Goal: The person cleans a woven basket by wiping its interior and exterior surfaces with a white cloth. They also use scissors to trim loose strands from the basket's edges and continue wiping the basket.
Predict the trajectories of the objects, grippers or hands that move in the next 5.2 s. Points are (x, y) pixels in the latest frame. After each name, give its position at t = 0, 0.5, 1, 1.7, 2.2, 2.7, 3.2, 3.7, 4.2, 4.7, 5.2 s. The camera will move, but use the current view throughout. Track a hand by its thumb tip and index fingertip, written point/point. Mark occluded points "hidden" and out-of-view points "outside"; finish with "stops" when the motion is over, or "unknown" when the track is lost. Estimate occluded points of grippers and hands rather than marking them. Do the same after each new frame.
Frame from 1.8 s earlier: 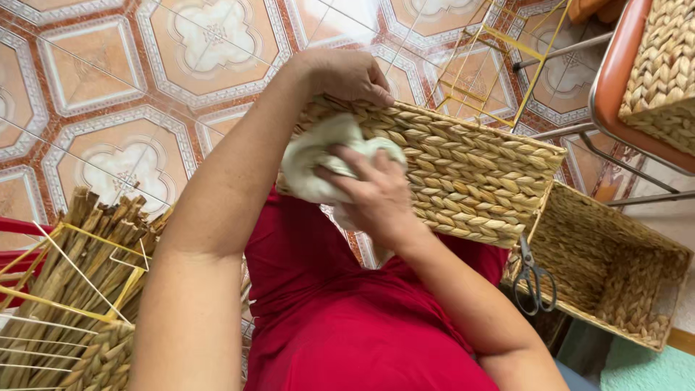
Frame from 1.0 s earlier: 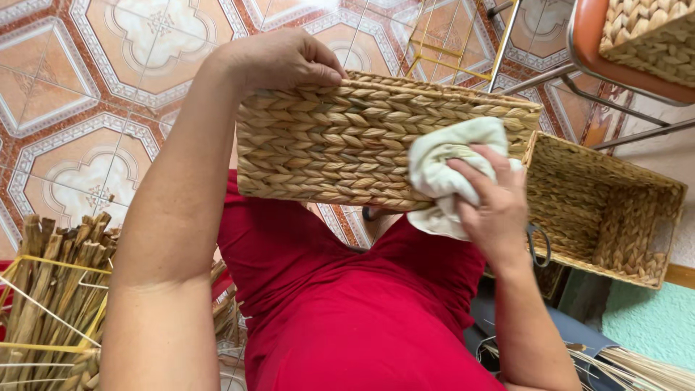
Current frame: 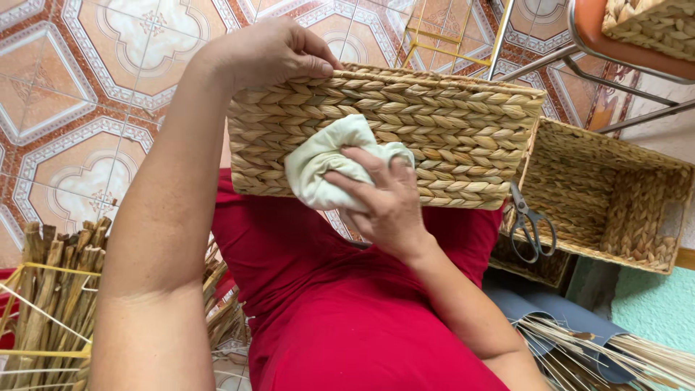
rectangular woven basket: (380, 136) (370, 129) (369, 129) (364, 130) (365, 134) (367, 130) (365, 131) stops
white cloth: (339, 165) (389, 183) (389, 183) (435, 170) stops
dark-handled scissors: (528, 223) (528, 223) (528, 223) (528, 223) (527, 214) (584, 200) (508, 147) (542, 134) (552, 197) (534, 221) (534, 221)
left hand: (331, 74)/(337, 71) (427, 90)/(434, 67) (437, 79)/(427, 80) (433, 78)/(431, 71) (428, 77)/(429, 71) (426, 75)/(427, 71) (429, 79)/(427, 74) (428, 41)/(425, 45) (437, 44)/(424, 59) (439, 69)/(423, 77) (444, 101)/(423, 107)
right hand: (350, 206)/(345, 176) (397, 206)/(390, 182) (397, 207)/(391, 185) (582, 221)/(594, 191) (533, 240)/(550, 217) (566, 220)/(587, 200) (515, 174)/(523, 120) (549, 157)/(551, 108) (535, 213)/(556, 197) (533, 217)/(570, 197) (426, 183)/(423, 149)

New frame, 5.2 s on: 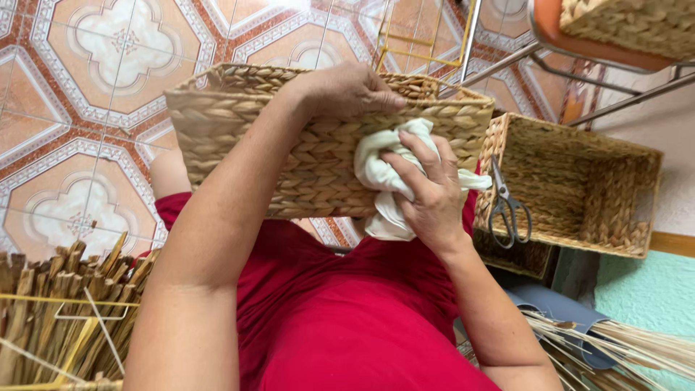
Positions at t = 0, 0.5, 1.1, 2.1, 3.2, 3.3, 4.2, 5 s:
rectangular woven basket: (328, 141) (330, 144) (339, 146) (332, 145) (383, 168) (373, 169) (362, 170) (362, 173)
white cloth: (400, 174) (410, 163) (356, 184) (440, 196) (491, 218) (475, 206) (356, 181) (402, 153)
left hand: (403, 104)/(386, 111) (400, 76)/(380, 102) (284, 102)/(275, 106) (464, 98)/(443, 104) (271, 93)/(275, 126) (273, 97)/(277, 130) (288, 100)/(301, 126) (322, 127)/(321, 129)
right hand: (394, 184)/(386, 152) (411, 170)/(397, 137) (356, 193)/(341, 162) (451, 203)/(447, 169) (493, 194)/(480, 171) (496, 185)/(484, 161) (363, 201)/(341, 158) (417, 178)/(412, 139)

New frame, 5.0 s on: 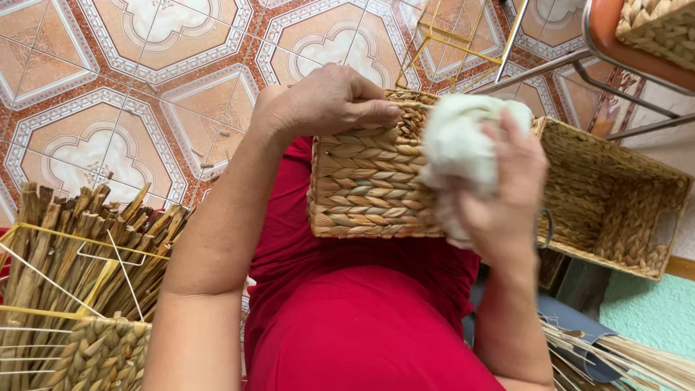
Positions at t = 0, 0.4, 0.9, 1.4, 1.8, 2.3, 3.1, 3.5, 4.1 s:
rectangular woven basket: (413, 165) (413, 168) (412, 173) (411, 166) (389, 170) (395, 176) (411, 152) (357, 180) (371, 154)
white cloth: (467, 152) (501, 176) (467, 198) (440, 213) (418, 183) (440, 191) (481, 207) (497, 223) (512, 217)
left hand: (388, 111)/(382, 113) (386, 103)/(370, 112) (385, 107)/(375, 116) (383, 106)/(385, 112) (396, 119)/(399, 122) (396, 122)/(399, 125) (506, 112)/(477, 107) (453, 105)/(449, 106) (160, 63)/(189, 81)
right hand: (474, 180)/(483, 139) (496, 184)/(511, 151) (457, 213)/(455, 188) (393, 233)/(387, 210) (423, 143)/(419, 113) (432, 142)/(434, 114) (474, 179)/(487, 156) (513, 213)/(524, 190) (553, 204)/(540, 176)

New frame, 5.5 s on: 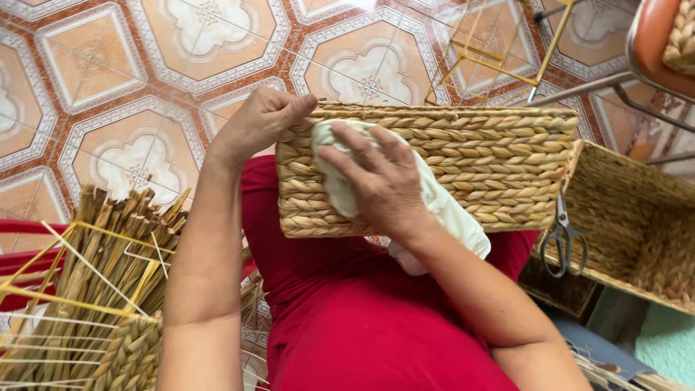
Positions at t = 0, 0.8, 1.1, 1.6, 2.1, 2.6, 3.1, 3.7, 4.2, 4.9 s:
rectangular woven basket: (424, 168) (421, 169) (423, 164) (415, 162) (418, 161) (415, 158) (403, 158) (410, 157) (422, 159) (405, 154)
white cloth: (396, 190) (502, 189) (449, 169) (424, 189) (394, 215) (514, 211) (492, 181) (449, 202) (369, 217) (547, 220)
left hand: (311, 99)/(307, 132) (323, 101)/(318, 118) (345, 99)/(330, 112) (335, 99)/(331, 110) (333, 96)/(334, 105) (388, 90)/(373, 97) (404, 93)/(386, 105) (400, 93)/(385, 98) (407, 96)/(385, 102) (524, 95)/(487, 100)
right hand: (340, 175)/(325, 149) (531, 163)/(524, 127) (449, 176)/(444, 140) (406, 189)/(397, 167) (370, 222)/(351, 208) (544, 196)/(535, 170) (507, 178)/(493, 150) (459, 224)/(446, 203) (365, 236)/(353, 213) (569, 228)/(591, 201)

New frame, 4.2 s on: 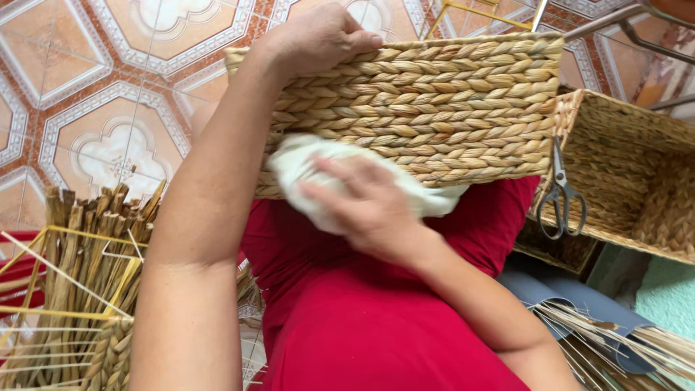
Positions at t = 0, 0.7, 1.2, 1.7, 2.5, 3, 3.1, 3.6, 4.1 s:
rectangular woven basket: (402, 114) (384, 111) (424, 115) (430, 139) (410, 136) stops
white cloth: (345, 182) (539, 169) (596, 155) (507, 217) (477, 134) (442, 125) (440, 126) (480, 157) (487, 107)
left hand: (379, 42)/(356, 53) (511, 29)/(471, 40) (569, 35)/(535, 59) (304, 44)/(320, 77) (322, 65)/(313, 99) (322, 65)/(314, 100) (319, 64)/(317, 99) (322, 58)/(314, 92) (322, 57)/(317, 91)
right hand: (344, 204)/(326, 179) (563, 176)/(586, 145) (600, 168)/(612, 127) (539, 206)/(537, 156) (491, 156)/(529, 101) (439, 137)/(416, 102) (443, 142)/(428, 101) (461, 166)/(447, 147) (495, 128)/(490, 94)

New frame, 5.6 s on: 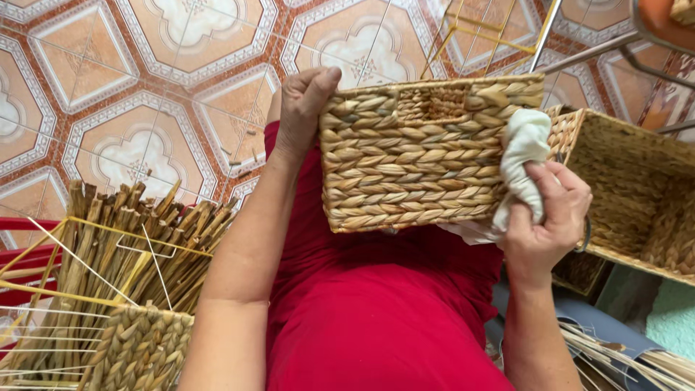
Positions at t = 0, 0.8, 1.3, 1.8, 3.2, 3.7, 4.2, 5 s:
rectangular woven basket: (424, 152) (427, 154) (446, 82) (406, 120) (413, 102) (402, 93) (397, 97) (408, 99)
white cloth: (519, 174) (513, 221) (520, 232) (501, 256) (508, 230) (512, 96) (395, 121) (391, 117)
left hand: (333, 71)/(329, 101) (314, 100)/(336, 93) unknown
right hand: (517, 198)/(524, 173) (536, 216)/(554, 174) (583, 216)/(604, 166) (541, 219)/(537, 193) (570, 166)/(548, 150) (514, 115)/(543, 84) (372, 86)/(357, 69) (355, 123)/(345, 85)

